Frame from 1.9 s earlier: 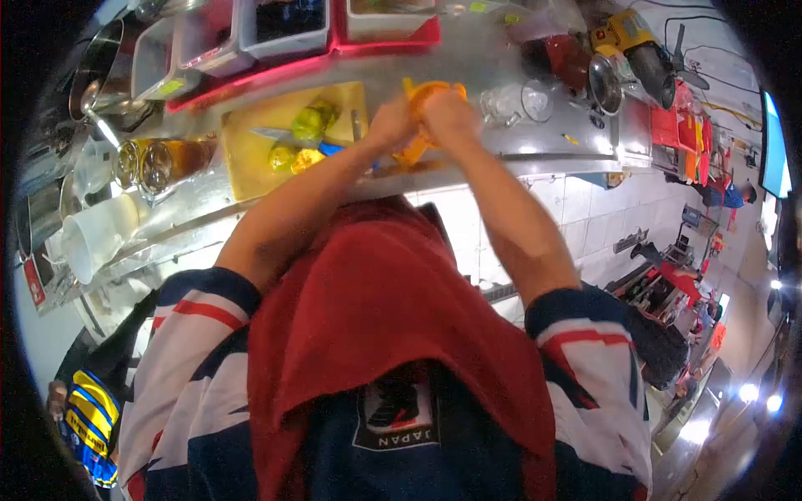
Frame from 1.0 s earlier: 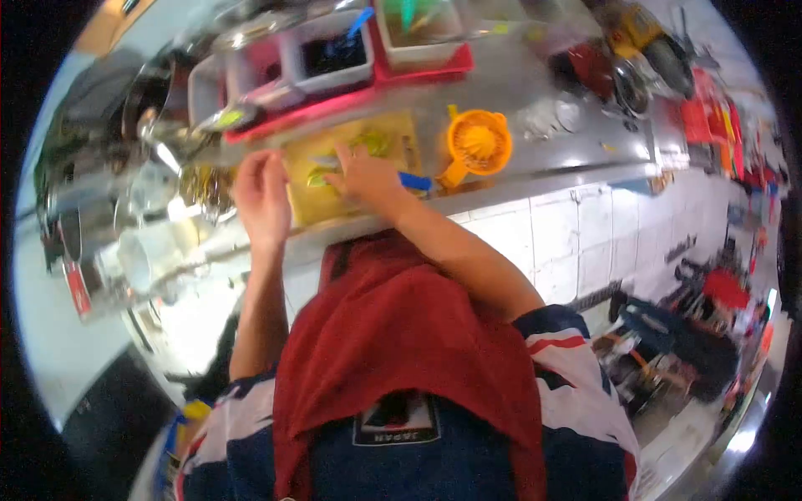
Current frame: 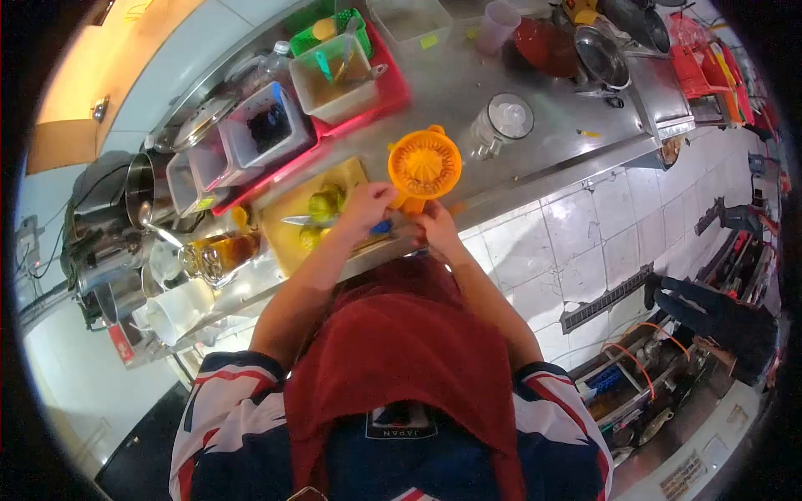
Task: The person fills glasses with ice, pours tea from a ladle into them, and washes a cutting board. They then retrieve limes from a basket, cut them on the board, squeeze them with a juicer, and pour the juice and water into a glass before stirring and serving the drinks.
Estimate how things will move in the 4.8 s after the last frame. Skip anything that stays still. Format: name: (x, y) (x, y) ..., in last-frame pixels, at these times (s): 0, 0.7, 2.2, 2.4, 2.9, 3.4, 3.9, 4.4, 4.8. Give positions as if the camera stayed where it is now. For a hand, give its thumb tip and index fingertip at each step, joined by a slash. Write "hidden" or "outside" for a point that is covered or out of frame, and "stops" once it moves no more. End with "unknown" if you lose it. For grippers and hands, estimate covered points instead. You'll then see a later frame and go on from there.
orange juicer reamer top: (424, 164) (271, 222) stops
orange juicer cup with handle: (421, 192) (431, 161) (558, 149) (560, 144) (556, 126) (571, 185) (461, 143) stops
glass mug for iced citrus juice: (503, 123) (503, 123) (503, 123) (503, 123) (503, 123) (493, 125) (406, 121) (350, 194) (302, 251)
left hand: (395, 193)/(396, 196) (268, 259)/(277, 265) (339, 242)/(333, 240) (339, 241)/(335, 240) (418, 203)/(414, 191) (491, 148)/(480, 151) (402, 146)/(400, 158) (346, 235)/(344, 238) (300, 287)/(302, 289)
right hand: (417, 209)/(412, 206) (444, 199)/(435, 206) (599, 160)/(604, 186) (598, 149)/(608, 174) (576, 104)/(596, 117) (605, 217)/(597, 207) (488, 193)/(504, 180) (434, 207)/(438, 184) (421, 206)/(422, 198)

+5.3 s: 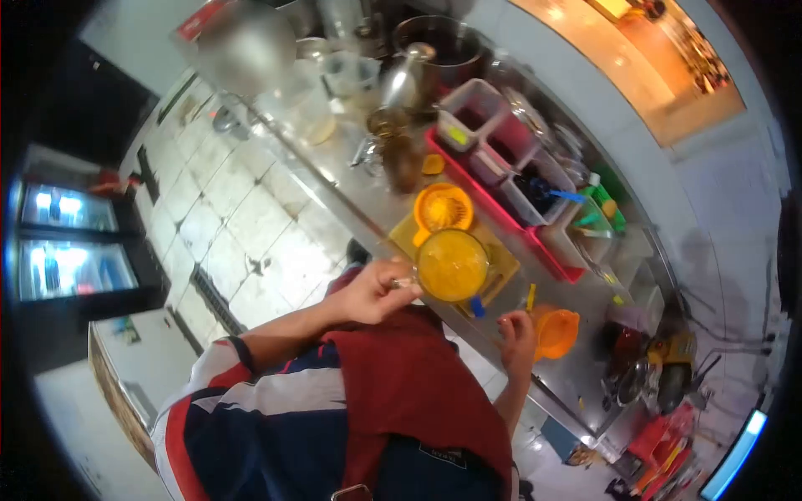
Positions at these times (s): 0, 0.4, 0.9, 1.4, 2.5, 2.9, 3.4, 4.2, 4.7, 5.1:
glass mug for iced citrus juice: (451, 266) (254, 202) (242, 150) (273, 130) (278, 126) (276, 125) (276, 122) (224, 121) (218, 115) (219, 116)
large translucent plastic pitcher: (307, 110) (307, 110) (297, 122) (271, 118) (266, 120) (271, 118) (277, 117) (307, 105) stops
left hand: (416, 290)/(414, 291) (245, 227)/(245, 234) (226, 168)/(228, 172) (247, 145)/(247, 152) (249, 141)/(249, 148) (248, 139)/(250, 146) (250, 137)/(249, 143) (205, 141)/(206, 140) (196, 132)/(201, 137) (194, 139)/(195, 139)
right hand: (503, 318)/(503, 319) (302, 136)/(315, 130) (300, 121)/(303, 125) (260, 110)/(267, 110) (253, 108)/(260, 111) unknown

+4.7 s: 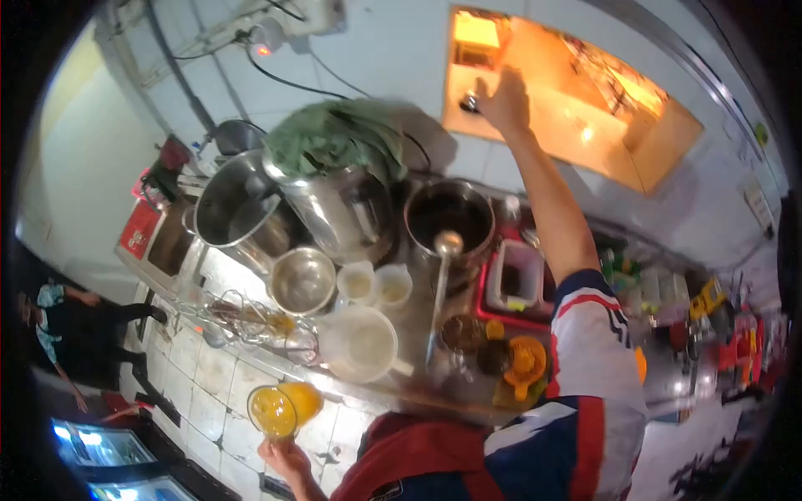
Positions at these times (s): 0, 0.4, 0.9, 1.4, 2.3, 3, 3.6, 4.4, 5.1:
glass mug for iced citrus juice: (283, 408) (300, 418) (520, 351) (630, 355) (657, 358) (654, 356) (652, 354) (652, 351) (662, 282)
left hand: (276, 437)/(279, 436) (291, 454)/(289, 451) (454, 399)/(457, 377) (608, 369)/(605, 365) (640, 362)/(632, 369) (639, 362)/(631, 367) (636, 361)/(627, 365) (636, 358)/(627, 362) (640, 278)/(637, 290)
right hand: (481, 85)/(499, 75) (551, 108)/(558, 90) (642, 309)/(644, 309) (671, 288)/(669, 288) (684, 350)/(683, 349) (685, 354)/(685, 357) (679, 350)/(679, 355) (682, 349)/(681, 354) (671, 302)/(674, 298)

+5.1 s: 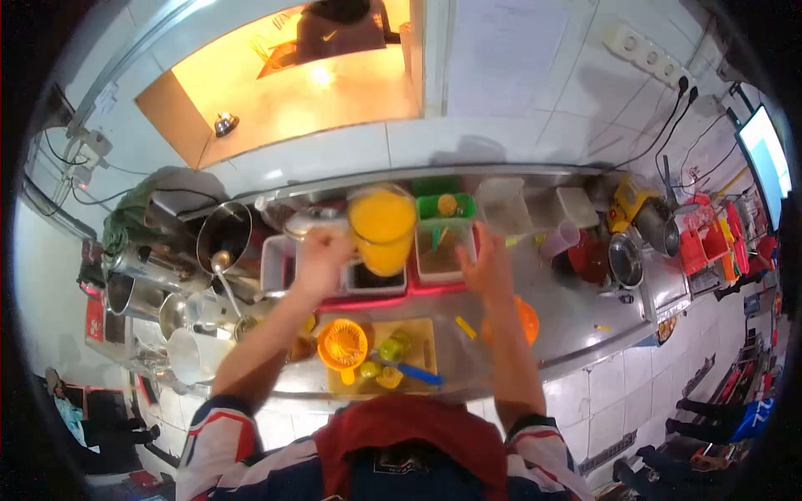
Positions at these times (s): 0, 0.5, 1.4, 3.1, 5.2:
glass mug for iced citrus juice: (382, 229) (352, 67) (321, 49) stops
glass mug of dark iced tea: (298, 348) (298, 348) (298, 348) (231, 206) (271, 84)
glass mug of lighter iced tea: (248, 331) (248, 331) (248, 331) (214, 177) (245, 83)
left hand: (348, 235)/(342, 253) (326, 60)/(325, 76) (222, 360)/(227, 343) (214, 223)/(214, 217) (366, 84)/(340, 61)
right hand: (476, 240)/(484, 232) (508, 285)/(514, 273) (382, 105)/(391, 103) (231, 245)/(243, 197) (426, 463)/(432, 461)

